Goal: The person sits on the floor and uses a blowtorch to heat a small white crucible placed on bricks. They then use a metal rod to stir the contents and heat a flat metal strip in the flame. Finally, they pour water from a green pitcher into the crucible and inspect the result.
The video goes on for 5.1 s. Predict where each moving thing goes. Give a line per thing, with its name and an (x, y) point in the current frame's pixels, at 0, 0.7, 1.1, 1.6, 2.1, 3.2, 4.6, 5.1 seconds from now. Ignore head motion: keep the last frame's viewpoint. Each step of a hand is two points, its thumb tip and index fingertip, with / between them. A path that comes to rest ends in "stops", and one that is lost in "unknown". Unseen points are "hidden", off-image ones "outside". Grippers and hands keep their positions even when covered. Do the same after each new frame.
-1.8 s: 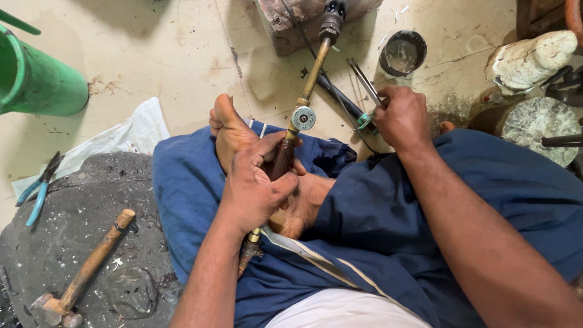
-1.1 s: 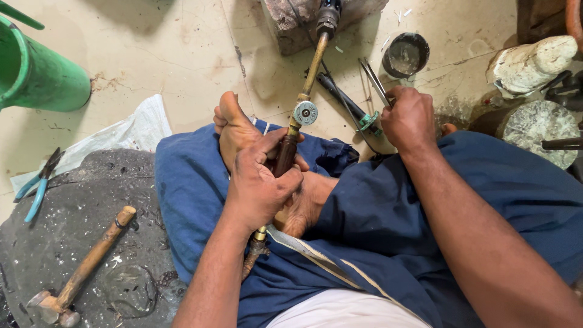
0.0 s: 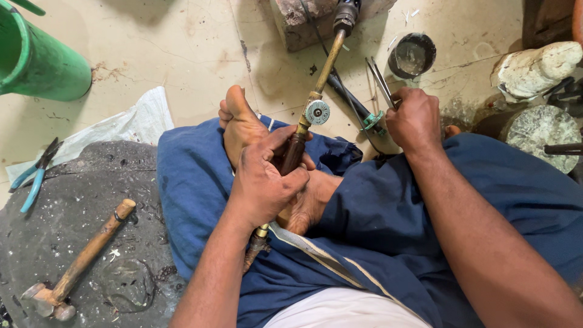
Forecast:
brass blowtorch: (311, 112) (280, 107) (291, 105) (305, 105) (303, 124) (298, 127) (300, 129) (284, 129)
steel tweezers: (383, 85) (383, 86) (402, 71) (411, 49) (423, 37) (394, 6) (399, 4) (407, 20)
left hand: (305, 167)/(307, 137) (292, 163)/(291, 130) (298, 162)/(299, 131) (303, 166)/(309, 134) (302, 177)/(305, 149) (298, 179)/(303, 149) (299, 180)/(306, 150) (293, 182)/(292, 144)
right hand: (392, 110)/(395, 96) (393, 112)/(398, 102) (406, 100)/(407, 93) (416, 82)/(418, 70) (430, 75)/(438, 56) (420, 23)/(421, 26) (419, 22)/(419, 25) (421, 44)/(424, 38)

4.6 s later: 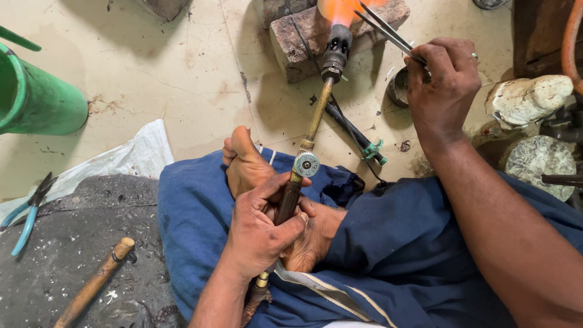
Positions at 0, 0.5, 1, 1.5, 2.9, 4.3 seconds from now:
brass blowtorch: (302, 164) (287, 164) (300, 175) (304, 172) (305, 162) (305, 162)
steel tweezers: (396, 39) (405, 55) (381, 77) (382, 74) (385, 44) (389, 45)
left hand: (303, 216)/(309, 185) (297, 219)/(295, 179) (306, 226)/(306, 194) (307, 223)/(309, 193) (307, 214)/(310, 183) (307, 216)/(311, 186)
right hand: (416, 56)/(416, 59) (419, 77)/(422, 72) (399, 94)/(404, 86) (400, 89)/(403, 80) (408, 64)/(406, 59) (410, 62)/(406, 58)

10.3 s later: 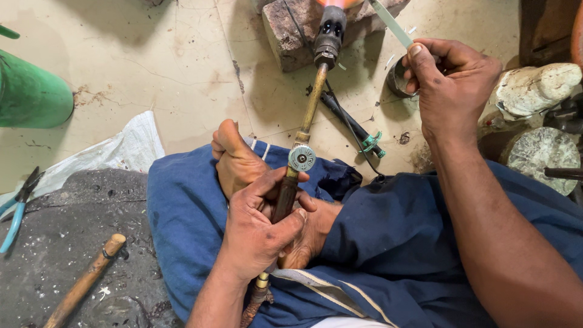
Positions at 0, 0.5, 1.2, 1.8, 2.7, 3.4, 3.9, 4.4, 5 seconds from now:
brass blowtorch: (298, 158) (299, 157) (301, 157) (280, 159) (288, 154) (308, 159) (298, 154) (289, 148) (304, 154)
steel tweezers: (398, 31) (398, 31) (399, 34) (399, 38) (414, 30) (410, 38) (377, 120) stops
thin dark metal rod: (332, 93) (332, 93) (332, 93) (332, 93) (332, 93) (332, 93) (332, 93) (362, 80) (415, 57)
left hand: (301, 213)/(304, 179) (300, 212)/(305, 179) (299, 214)/(306, 180) (295, 214)/(294, 171) (298, 215)/(287, 165) (305, 218)/(310, 181) (304, 213)/(306, 178) (302, 213)/(302, 172) (305, 215)/(310, 176)
right hand: (415, 45)/(411, 42) (417, 46)/(413, 43) (416, 48)/(413, 44) (419, 54)/(415, 53) (429, 41)/(426, 39) (438, 53)/(432, 51) (385, 122)/(393, 106) (408, 109)/(398, 99) (476, 101)/(470, 90)

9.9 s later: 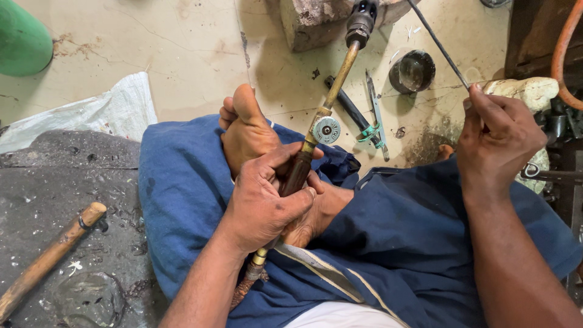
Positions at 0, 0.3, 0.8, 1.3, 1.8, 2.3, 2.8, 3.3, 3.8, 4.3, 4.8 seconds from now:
brass blowtorch: (319, 129) (319, 129) (320, 130) (319, 130) (319, 130) (320, 130) (319, 130) (313, 132) (281, 138) (285, 137) (287, 135)
left hand: (313, 192)/(320, 157) (313, 193)/(320, 158) (314, 192)/(322, 157) (312, 193)/(320, 157) (313, 193)/(320, 154) (315, 192)/(321, 157) (315, 193)/(322, 158) (309, 197)/(315, 156) (292, 201)/(289, 146) (292, 201)/(283, 142) (294, 199)/(293, 144)

